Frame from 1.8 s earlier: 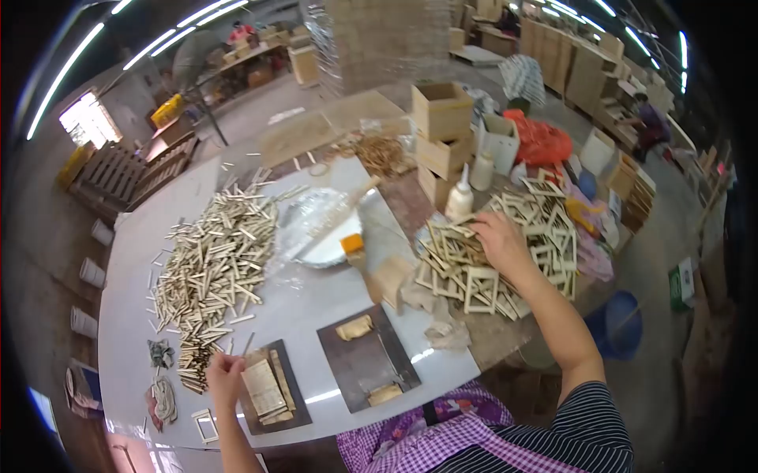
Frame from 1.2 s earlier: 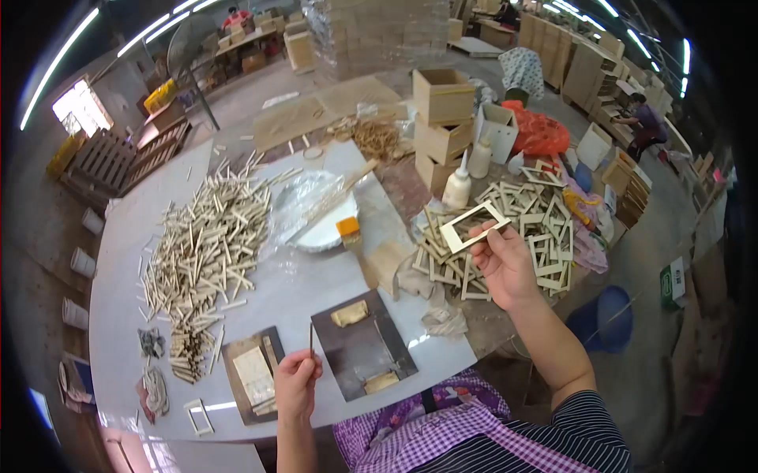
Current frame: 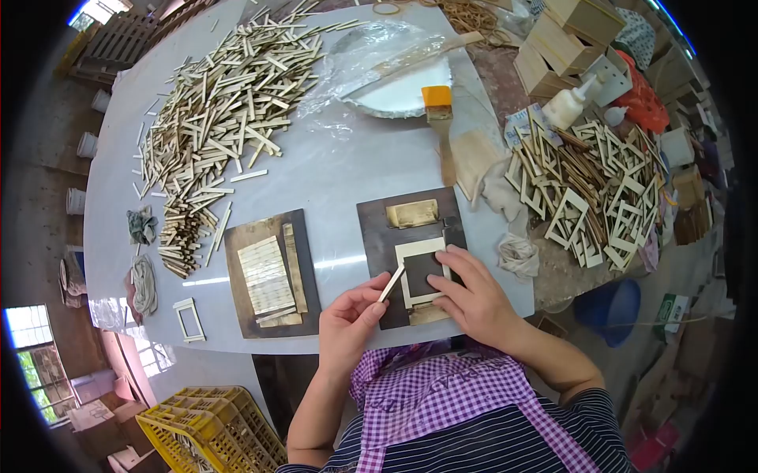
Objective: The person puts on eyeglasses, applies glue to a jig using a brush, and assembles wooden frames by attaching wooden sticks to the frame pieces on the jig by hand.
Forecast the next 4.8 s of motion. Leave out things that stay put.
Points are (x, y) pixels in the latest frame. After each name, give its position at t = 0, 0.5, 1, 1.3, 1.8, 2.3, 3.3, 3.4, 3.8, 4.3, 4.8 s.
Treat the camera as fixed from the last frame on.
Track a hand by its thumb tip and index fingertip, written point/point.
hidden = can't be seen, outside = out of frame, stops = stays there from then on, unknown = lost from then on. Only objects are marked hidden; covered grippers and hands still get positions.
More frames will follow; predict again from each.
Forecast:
rectangular wooden frame: (423, 272) (423, 254) stops
thin wooden stick: (391, 284) (397, 256) (390, 249) (377, 245) (422, 246) (464, 263) (447, 266) (443, 264) (422, 244) stops
small whitish rag: (518, 255) (518, 255) (518, 255) (510, 252) (506, 267) (503, 252) (458, 259) (460, 251) (491, 245) (525, 239) (525, 239)
left hand: (381, 303)/(381, 290) (390, 278)/(388, 268) (383, 270)/(382, 261) (373, 270)/(370, 261) (403, 272)/(412, 268) (449, 280)/(441, 265) (429, 280)/(437, 267) (427, 276)/(435, 267) (391, 266)/(394, 253) (389, 261)/(391, 255) (393, 255)/(389, 244)
right hand: (439, 301)/(433, 279) (438, 288)/(442, 263) (457, 285)/(461, 267) (520, 248)/(524, 234) (497, 270)/(510, 260) (497, 257)/(503, 244) (475, 276)/(469, 249) (474, 273)/(467, 249) (503, 251)/(502, 225) (439, 270)/(445, 223) (434, 286)/(452, 236)

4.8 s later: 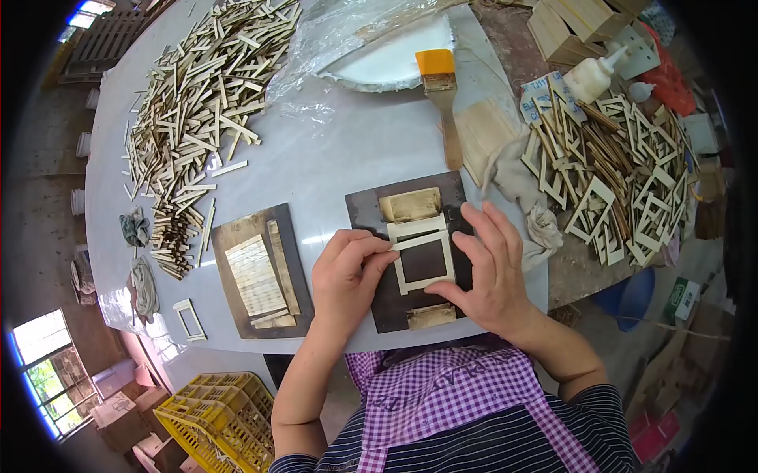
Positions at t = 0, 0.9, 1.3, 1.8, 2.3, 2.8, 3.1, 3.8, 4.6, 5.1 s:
rectangular wooden frame: (420, 253) (422, 254) (421, 252) (421, 253) (422, 253) (421, 254) (422, 254) (422, 254) (421, 257) (425, 275)
thin wooden stick: (419, 240) (421, 240) (423, 246) (423, 236) (417, 226) (410, 226) (415, 224) (418, 223) (416, 223) (419, 240)
left hand: (389, 254)/(383, 244) (395, 257)/(389, 244) (392, 261)/(391, 251) (394, 251)/(391, 239) (386, 238)/(381, 227) (376, 243)/(371, 222) (378, 255)/(371, 227) (439, 275)/(401, 223) (423, 310)/(401, 262) (419, 330)/(409, 295)
right hand: (436, 288)/(456, 236) (436, 286)/(468, 228) (437, 286)/(468, 228) (436, 286)/(462, 227) (438, 288)/(436, 232) (435, 288)/(433, 229) (437, 286)/(440, 225) (435, 286)/(445, 224) (444, 319)/(445, 264) (441, 325)/(446, 296)

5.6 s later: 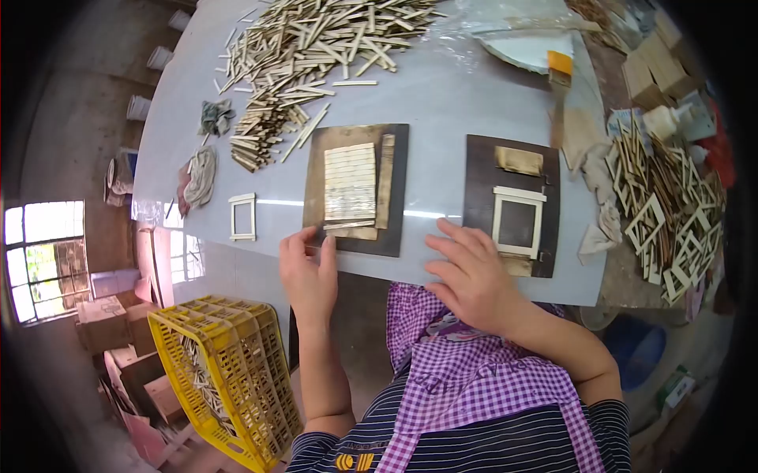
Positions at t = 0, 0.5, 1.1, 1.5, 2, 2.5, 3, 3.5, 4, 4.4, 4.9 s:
thin wooden stick: (349, 225) (351, 225) (442, 245) (498, 257) (513, 249) (510, 251) (505, 250) (513, 252) stops
left hand: (329, 241)/(312, 231) (324, 220)/(320, 217) (428, 275)/(432, 255) (477, 284)/(480, 271) (482, 250)/(492, 239) (480, 253)/(491, 241) (475, 254)/(486, 235) (480, 279)/(484, 244) (491, 279)/(505, 242) (493, 228)/(483, 209) (502, 262)/(505, 241)
right hand: (434, 290)/(433, 266) (385, 277)/(376, 247) (450, 269)/(464, 210) (497, 262)/(521, 202) (541, 263)/(544, 238) (518, 278)/(518, 253) (509, 279)/(515, 250) (516, 280)/(526, 251) (510, 283)/(522, 246) (520, 283)/(540, 241) (517, 282)/(531, 247)

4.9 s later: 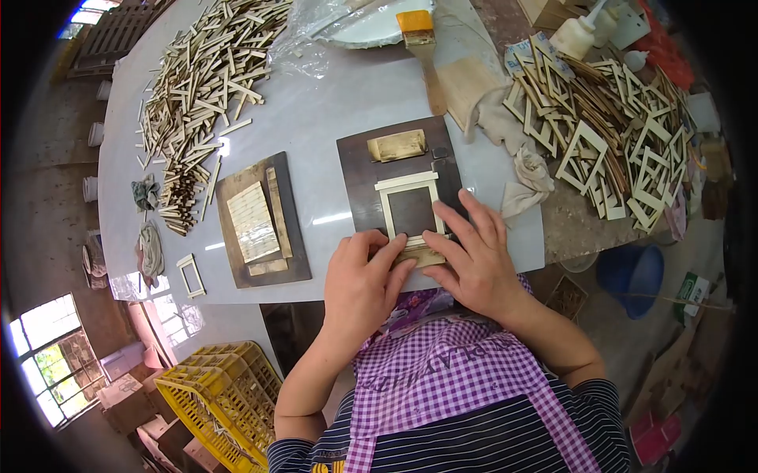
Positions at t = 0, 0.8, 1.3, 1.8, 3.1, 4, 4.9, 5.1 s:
rectangular wooden frame: (411, 209) (411, 211) (397, 201) (387, 211) (186, 280) stops
thin wooden stick: (406, 180) (407, 180) (391, 176) (381, 182) (181, 259) (190, 255) (184, 261) (184, 261)
thin wooden stick: (418, 241) (420, 240) (407, 230) (399, 240) (193, 295) stops
left hand: (404, 258)/(398, 237) (391, 206)/(372, 219) (363, 201)/(353, 219) (353, 208)/(342, 229) (176, 281)/(177, 289) (183, 275)/(181, 285) (176, 261)/(174, 262) (209, 225)/(204, 214)
right hand: (431, 272)/(432, 233) (435, 265)/(437, 221) (446, 252)/(458, 206) (443, 254)/(453, 213) (451, 238)/(445, 208) unknown

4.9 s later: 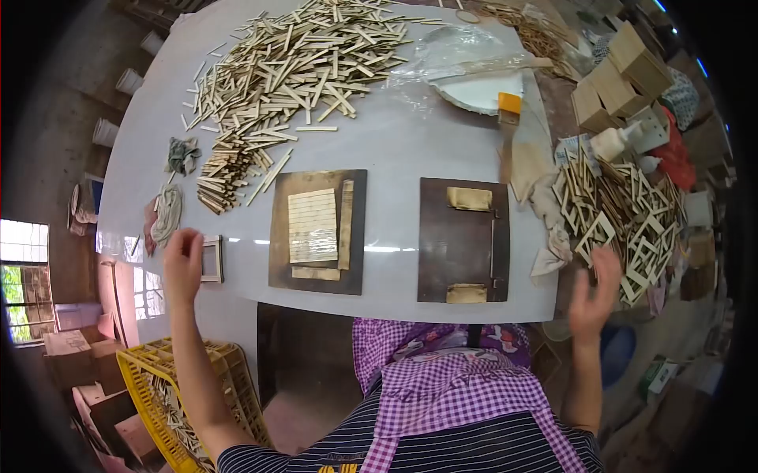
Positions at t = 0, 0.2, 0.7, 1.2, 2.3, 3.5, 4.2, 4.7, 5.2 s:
small whitish rag: (552, 252) (552, 252) (552, 252) (552, 252) (552, 252) (552, 252) (552, 252) (544, 282) (552, 252)
rectangular wooden frame: (596, 238) (596, 238) (592, 243) (592, 241) (470, 250) (476, 236) stops
thin wooden stick: (311, 193) (311, 193) (307, 196) (296, 187) (448, 259) (459, 245) (493, 240) (527, 254) (513, 261)
left hand: (204, 237)/(200, 237) (267, 212)/(266, 199) (290, 200)/(287, 195) (277, 202)/(279, 190) (436, 270)/(437, 255) (448, 256)/(450, 245) (485, 255)/(485, 245) (519, 270)/(518, 260) (503, 270)/(501, 261)
right hand: (579, 274)/(588, 254) (601, 271)/(606, 255) (596, 272)/(598, 258) (596, 272)/(599, 252) (492, 283)/(493, 266) (482, 272)/(493, 251) (537, 275)/(544, 262) (526, 259)/(552, 254) (540, 240)/(558, 236)

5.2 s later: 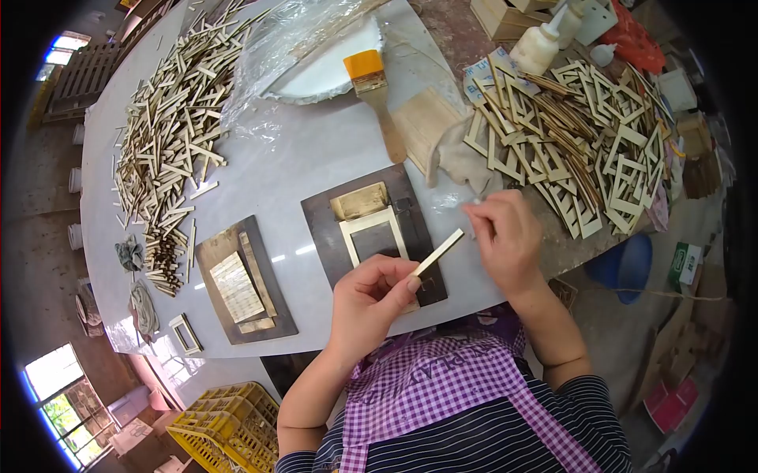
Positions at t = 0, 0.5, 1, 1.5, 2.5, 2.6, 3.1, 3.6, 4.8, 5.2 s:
thin wooden stick: (437, 253) (370, 233) (365, 227) (359, 221) (364, 217) (365, 218) (368, 218) (364, 222) (359, 244) (359, 244)
left hand: (414, 280)/(413, 268) (346, 249)/(343, 240) (344, 244)/(338, 234) (339, 236)/(333, 226) (337, 257)/(329, 226) (354, 260)/(337, 226) (394, 263)/(354, 219) (381, 300)/(362, 264) (237, 321)/(231, 320) (229, 318)/(228, 314)
right hand: (464, 218)/(482, 212) (398, 285)/(399, 250) (395, 276)/(383, 226) (394, 276)/(374, 227) (395, 275)/(385, 219) (393, 275)/(386, 219) (391, 276)/(389, 214) (405, 308)/(399, 263) (296, 354)/(274, 331) (293, 356)/(270, 333)

